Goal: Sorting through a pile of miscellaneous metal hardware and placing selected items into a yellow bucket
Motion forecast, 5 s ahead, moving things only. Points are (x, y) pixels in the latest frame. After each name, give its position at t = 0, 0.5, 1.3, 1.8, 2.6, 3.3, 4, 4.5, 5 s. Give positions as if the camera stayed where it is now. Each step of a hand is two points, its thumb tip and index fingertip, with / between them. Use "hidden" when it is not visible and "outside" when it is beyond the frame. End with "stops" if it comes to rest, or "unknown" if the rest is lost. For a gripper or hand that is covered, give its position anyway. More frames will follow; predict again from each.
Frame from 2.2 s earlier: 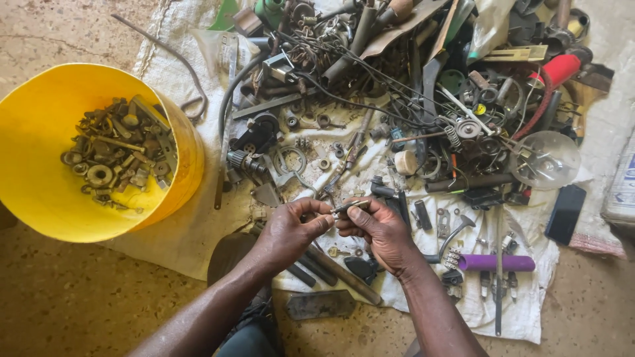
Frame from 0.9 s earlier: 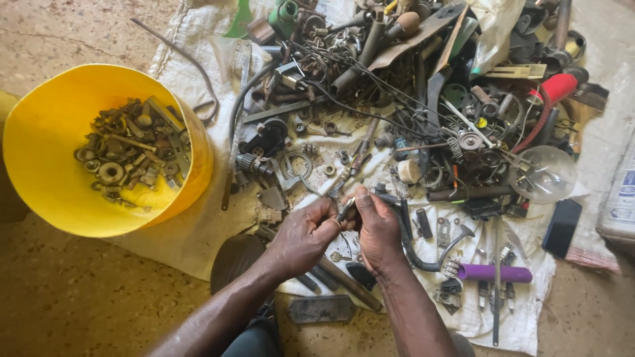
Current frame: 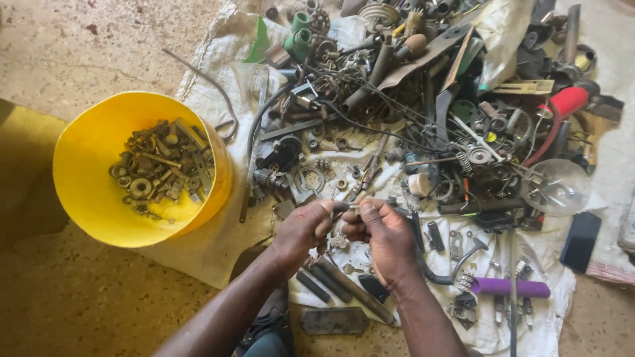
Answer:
small dark metal plug: (341, 206) (326, 196) hidden hidden hidden hidden hidden hidden hidden
left hand: (329, 199)/(338, 225) (314, 186)/(318, 195) (162, 140)/(163, 126) (297, 196)/(306, 188) (300, 161)/(305, 154) (301, 113)/(301, 105) (358, 206)/(346, 210) (332, 199)/(340, 195) (320, 188)/(330, 179)
right hand: (367, 203)/(358, 205) (360, 211)/(351, 206) (392, 199)/(391, 190) (355, 162)/(352, 150) (367, 133)/(360, 112) (349, 171)/(345, 163) (377, 150)/(368, 147) (330, 137)/(335, 134) (357, 141)/(348, 127)

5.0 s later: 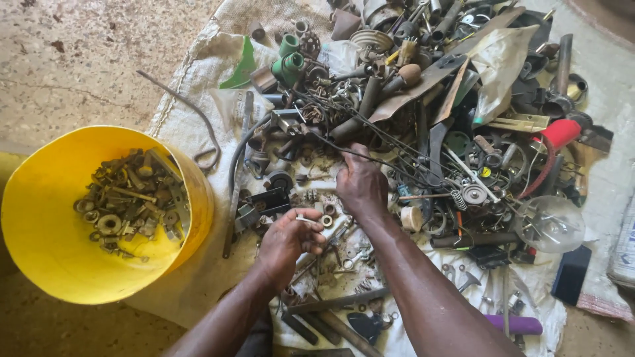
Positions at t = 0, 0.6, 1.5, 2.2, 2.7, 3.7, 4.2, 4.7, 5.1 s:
handful of small nuts and bolts: (307, 226) hidden hidden (297, 253) (291, 249) (289, 253) (283, 248) (287, 253) (285, 257)
left hand: (307, 226)/(318, 215) (297, 243)/(301, 199) (313, 248)/(333, 206) (298, 232)/(311, 220) (291, 232)/(305, 219) (292, 237)/(301, 226) (287, 233)/(294, 222) (288, 223)/(306, 233) (291, 221)/(302, 242)
right hand: (346, 174)/(338, 158) (337, 190)/(340, 191) (320, 229)/(316, 250) (311, 162)/(320, 153) (342, 194)/(343, 189) (352, 210)/(345, 192) (330, 237)/(343, 207) (320, 237)/(331, 231) (322, 264)/(324, 263)

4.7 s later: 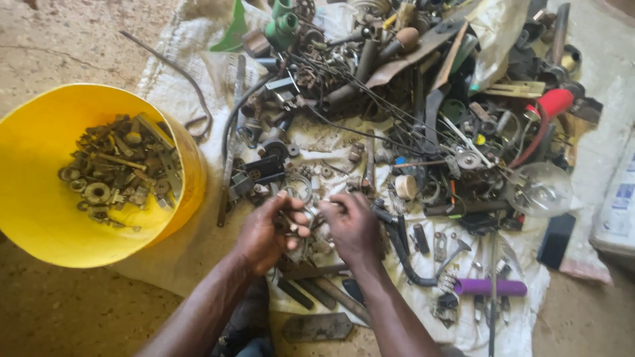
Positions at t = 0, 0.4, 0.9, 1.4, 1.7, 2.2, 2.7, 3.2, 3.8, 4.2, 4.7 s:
long black rod: (322, 270) (322, 270) (322, 270) (322, 270) (322, 270) (322, 270) (322, 270) (322, 270) (344, 272) (369, 214) (371, 223)
bent black hose: (402, 255) (402, 255) (402, 255) (402, 255) (402, 255) (405, 230) (397, 265) (399, 261) (401, 255) (404, 250) (404, 250)
handful of small nuts and bolts: (284, 223) (282, 226) (248, 205) (251, 206) (250, 206) (251, 207) (257, 213) (298, 237) (297, 240) (283, 226) (269, 214)
left hand: (285, 193)/(303, 203) (288, 190)/(299, 211) (249, 170)/(253, 195) (254, 172)/(254, 197) (252, 170)/(254, 194) (254, 172)/(255, 196) (262, 179)/(263, 202) (308, 213)/(315, 221) (304, 206)/(311, 225) (291, 192)/(295, 212) (274, 181)/(279, 199)
right hand: (317, 206)/(328, 201) (320, 231)/(321, 231) (363, 227)/(365, 218) (315, 243)/(318, 204) (328, 270)/(352, 238) (379, 244)/(404, 214) (399, 209)/(401, 203) (369, 226)/(375, 224) (377, 277)/(373, 258) (400, 234)/(408, 227) (369, 258)/(369, 256)

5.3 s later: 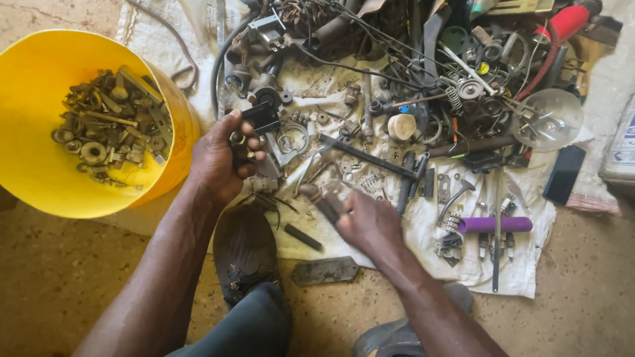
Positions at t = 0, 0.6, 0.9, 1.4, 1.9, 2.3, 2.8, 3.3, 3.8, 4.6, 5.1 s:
short dark pipe with rusty end: (325, 208) (322, 193) (326, 204) (332, 221) stops
dark square plate with round cap: (266, 98) (266, 98) (266, 98) (266, 98) (266, 98) (266, 98) (266, 98) (266, 98) (294, 123) (288, 133) (316, 136)
black rectangular bracket: (260, 118) (260, 118) (260, 118) (260, 118) (260, 118) (260, 118) (260, 118) (261, 120) (263, 142) hidden hidden
handful of small nuts and bolts: (240, 149) (240, 148) (238, 146) (230, 143) (239, 147) (236, 150) (255, 157) (63, 83) hidden hidden hidden
left hand: (240, 112)/(249, 130) (239, 113)/(249, 131) (237, 108)/(248, 129) (224, 105)/(237, 125) (230, 113)/(243, 132) (231, 118)/(245, 135) (246, 116)/(272, 136) (94, 66)/(82, 62) (192, 89)/(206, 78) (288, 144)/(285, 123) (302, 164)/(298, 162)
right hand: (339, 227)/(351, 217) (306, 215)/(308, 212) (279, 197)/(259, 185) (275, 156)/(281, 139) (253, 154)/(273, 151) (267, 163)/(272, 166) (296, 139)/(297, 150) (285, 109)/(275, 102) (299, 145)/(306, 121) (310, 148)/(315, 148) (313, 103)/(309, 107)

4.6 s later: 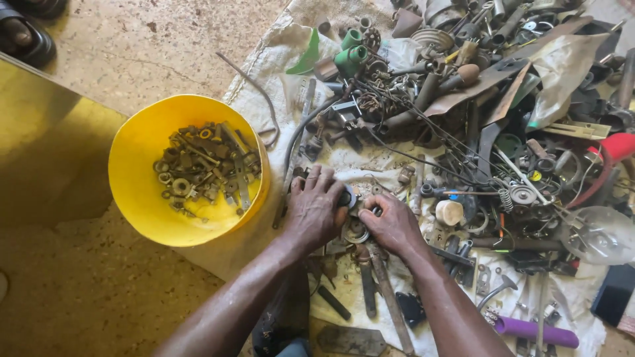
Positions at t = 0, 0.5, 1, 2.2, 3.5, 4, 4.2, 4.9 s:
metal pulley tangled with spring and rod: (522, 194) (522, 194) (522, 194) (522, 194) (522, 194) (530, 195) (487, 196) (399, 233)
dark square plate with round cap: (344, 198) (369, 204) stops
curved dark grey plastic piece: (486, 147) (486, 147) (486, 147) (486, 147) (486, 147) (486, 147) (476, 146) (415, 165)
left hand: (344, 209)/(343, 190) (351, 229)/(348, 225) (346, 160)/(349, 161) (347, 207)/(342, 195) (372, 212)/(383, 215) (378, 240)/(392, 249) (381, 243)/(393, 249) (377, 241)/(380, 232)
right hand: (361, 216)/(365, 215) (376, 181)/(369, 181) (376, 232)/(373, 224) (411, 231)/(409, 224) (402, 202)/(395, 199) (501, 193)/(550, 170) (473, 198)/(495, 174) (418, 221)/(405, 209)

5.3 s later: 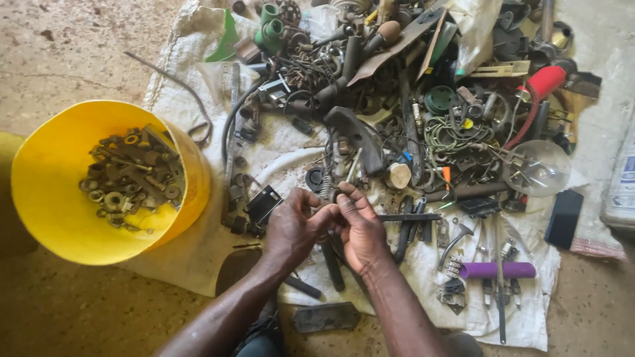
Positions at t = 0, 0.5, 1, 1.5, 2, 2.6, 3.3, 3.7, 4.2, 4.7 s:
metal pulley tangled with spring and rod: (333, 203) (330, 202) (335, 189) (322, 191) (308, 202) (285, 193) (283, 179) (270, 173) (259, 168) (272, 161)
left hand: (340, 212)/(323, 209) (331, 213)/(325, 213) (295, 196)/(293, 199) (294, 206)/(303, 201) (283, 203)/(290, 195) (286, 206)/(283, 196) (281, 186)/(286, 189) (267, 178)/(266, 181) (265, 175)/(253, 160) (319, 231)/(322, 237)
right hand: (343, 198)/(344, 188) (337, 198)/(338, 188) (325, 186)/(350, 171) (320, 196)/(333, 185) (312, 220)/(306, 208) (297, 207)/(276, 179) (304, 183)/(301, 164) (296, 185)/(297, 169) (349, 180)/(350, 170) (339, 192)/(333, 188)

